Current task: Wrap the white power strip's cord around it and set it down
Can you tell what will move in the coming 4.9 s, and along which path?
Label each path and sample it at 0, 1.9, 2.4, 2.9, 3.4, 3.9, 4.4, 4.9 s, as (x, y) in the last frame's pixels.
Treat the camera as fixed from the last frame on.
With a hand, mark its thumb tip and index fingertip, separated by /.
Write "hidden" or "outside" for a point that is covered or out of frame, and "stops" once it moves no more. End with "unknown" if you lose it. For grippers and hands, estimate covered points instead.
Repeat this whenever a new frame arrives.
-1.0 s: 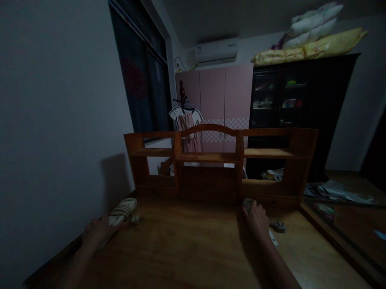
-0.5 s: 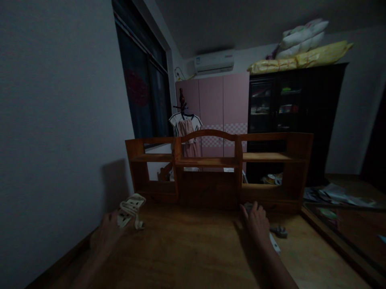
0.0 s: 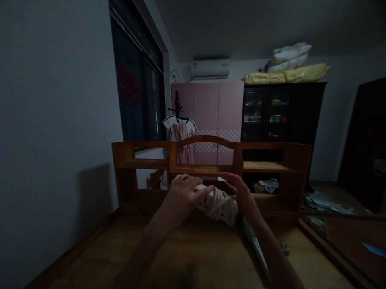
white power strip with cream cord: (206, 199) (196, 187) (189, 189) (211, 209) (193, 190) (203, 203) (199, 206) (190, 193)
left hand: (195, 196)/(211, 187) (202, 185)/(192, 168) (189, 181)/(202, 189) (212, 205)/(222, 188) (195, 177)/(202, 183) (202, 189)/(216, 195) (201, 190)/(215, 193) (190, 178)/(205, 186)
right hand: (238, 182)/(225, 180) (254, 184)/(252, 185) (229, 210)/(231, 222) unknown

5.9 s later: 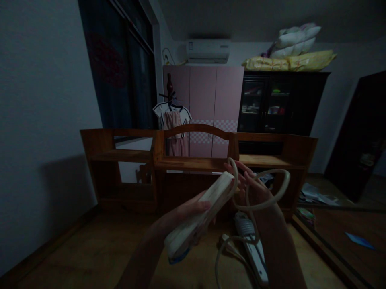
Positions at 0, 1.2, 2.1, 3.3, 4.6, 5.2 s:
white power strip with cream cord: (200, 214) (193, 225) (139, 190) (178, 218) (184, 218) (203, 241)
right hand: (244, 173)/(238, 162) (240, 177)/(231, 175) (210, 217)/(213, 228) (249, 179)/(250, 179) unknown

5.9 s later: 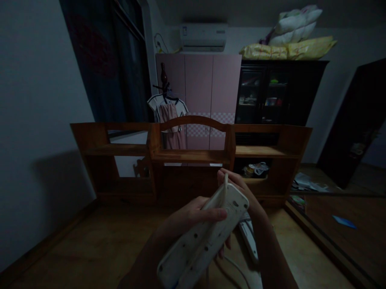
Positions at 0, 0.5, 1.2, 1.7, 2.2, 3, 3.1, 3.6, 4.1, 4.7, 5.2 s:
white power strip with cream cord: (203, 236) (195, 213) (188, 199) (178, 186) (170, 178) (193, 175) (200, 178) (237, 231) (216, 209) (180, 181) (185, 182)
left hand: (226, 211)/(231, 224) (209, 187)/(216, 194) (196, 175)/(206, 178) (182, 165)/(188, 170) (170, 162)/(175, 164) (201, 178)/(192, 156) (206, 184)/(202, 161) (247, 251)/(260, 214) (226, 201)/(222, 192) (187, 166)/(180, 159) (195, 172)/(183, 159)
right hand: (222, 177)/(217, 177) (210, 181)/(206, 186) (204, 195)/(198, 189) (203, 194)/(201, 196) (207, 180)/(204, 176) (219, 188)/(218, 192) (219, 192)/(219, 198) (260, 225)/(258, 214) (228, 179)/(220, 175) (223, 180)/(220, 183) (210, 194)/(209, 200)

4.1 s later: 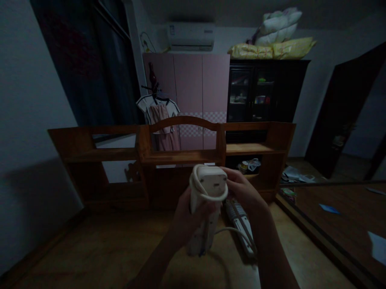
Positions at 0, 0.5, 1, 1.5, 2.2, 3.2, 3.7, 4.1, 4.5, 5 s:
white power strip with cream cord: (206, 209) (170, 184) (175, 184) (206, 205) (208, 203) (166, 184) (194, 183) (201, 202) (218, 226) (185, 188)
left hand: (214, 200)/(212, 191) (176, 168)/(170, 161) (185, 173)/(173, 161) unknown
right hand: (217, 178)/(210, 175) (213, 179)/(211, 182) (199, 195)/(200, 201) (218, 193)/(217, 190) (215, 179)/(210, 180) (201, 186)/(197, 187) (212, 186)/(207, 186) (217, 194)/(218, 192) (229, 197)/(229, 194) (203, 177)/(198, 186)

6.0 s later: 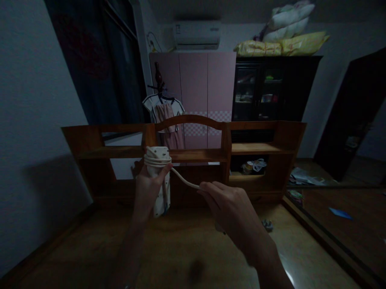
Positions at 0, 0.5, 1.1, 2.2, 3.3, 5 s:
white power strip with cream cord: (160, 181) (183, 180) (206, 203) (211, 203) (186, 187) (204, 208)
left hand: (170, 165)/(163, 159) (199, 183)/(187, 165) (217, 210)/(215, 199) (212, 203)/(216, 185) (195, 171)/(190, 167) unknown
right hand: (203, 194)/(202, 196) (213, 192)/(205, 187) (222, 191)/(225, 187) (227, 180)/(218, 183) (216, 179)/(213, 184) (211, 194)/(218, 198)

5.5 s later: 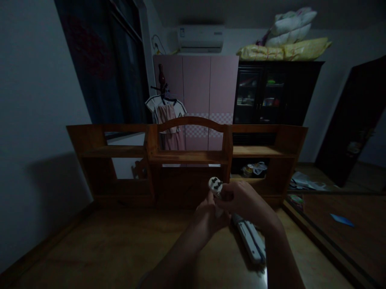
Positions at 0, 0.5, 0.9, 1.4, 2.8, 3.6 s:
right hand: (219, 199)/(225, 204) (221, 202)/(227, 205) (221, 203)/(218, 189) (225, 202)/(217, 185) (227, 198)/(222, 178) (232, 189)/(230, 187)

